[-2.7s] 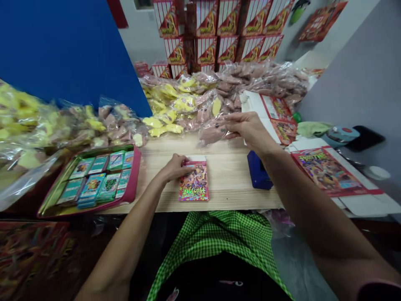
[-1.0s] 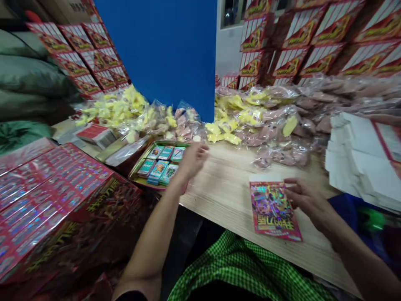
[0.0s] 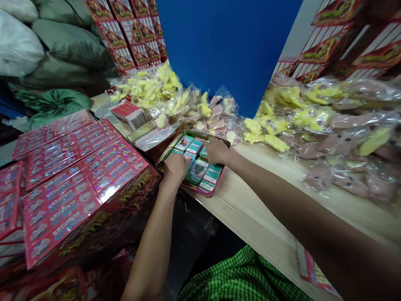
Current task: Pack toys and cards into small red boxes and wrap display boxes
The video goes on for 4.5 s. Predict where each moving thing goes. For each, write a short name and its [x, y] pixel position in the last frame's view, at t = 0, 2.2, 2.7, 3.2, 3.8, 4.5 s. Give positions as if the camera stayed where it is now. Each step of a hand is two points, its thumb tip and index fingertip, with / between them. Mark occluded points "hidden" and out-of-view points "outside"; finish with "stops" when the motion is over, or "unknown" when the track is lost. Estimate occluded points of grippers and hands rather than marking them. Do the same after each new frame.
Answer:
purple-edged cards: hidden [218, 127] [246, 174] [251, 175] [242, 172] [261, 184]
teal-edged cards: hidden [245, 128] [272, 176] [275, 179] stops
shiny orange cards: hidden hidden hidden hidden [303, 178] [392, 210]
left hand: [188, 161]/[183, 161] [212, 136]/[214, 130] [243, 179]/[246, 180] [247, 180]/[249, 177] [239, 183]/[244, 185] [318, 214]/[302, 197]
right hand: [207, 160]/[205, 146] [254, 142]/[247, 135] [272, 189]/[265, 181] [279, 190]/[270, 183] [324, 192]/[310, 185] outside

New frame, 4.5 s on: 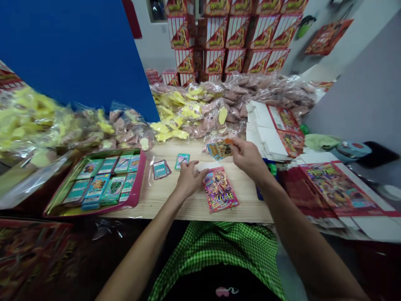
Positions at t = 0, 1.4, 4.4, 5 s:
small red printed box: [219, 189] [207, 183] [201, 176] [200, 176]
left hand: [206, 170]/[199, 165] [198, 178]/[200, 177] [182, 167]/[181, 164] [188, 169]/[182, 160]
right hand: [229, 149]/[225, 152] [224, 177]/[210, 169] unknown

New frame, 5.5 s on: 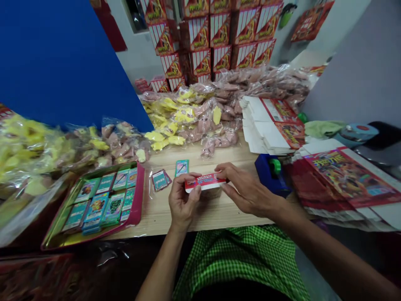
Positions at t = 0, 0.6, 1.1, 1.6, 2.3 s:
small red printed box: [206, 185] [206, 185] [211, 182] [220, 178] [223, 180]
left hand: [197, 185]/[193, 180] [199, 190]/[203, 181] [204, 183]/[209, 176] [214, 179]/[218, 173] [213, 184]/[221, 177]
right hand: [220, 185]/[216, 181] [225, 185]/[218, 185] [257, 184]/[249, 172] [273, 187]/[284, 168] [283, 190]/[288, 199]

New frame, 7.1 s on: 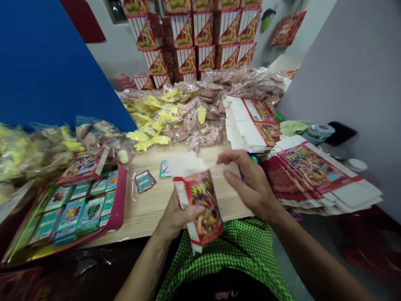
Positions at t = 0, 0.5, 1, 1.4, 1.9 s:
small red printed box: [199, 203] [207, 204] [209, 234] [204, 247] [204, 249]
left hand: [206, 212]/[203, 184] [205, 195]/[198, 188] [189, 202]/[192, 208] [186, 222]/[187, 217] [192, 219]/[193, 210]
right hand: [223, 171]/[215, 163] [216, 181]/[213, 179] [214, 192]/[218, 204] [211, 211]/[211, 217] [211, 213]/[213, 215]

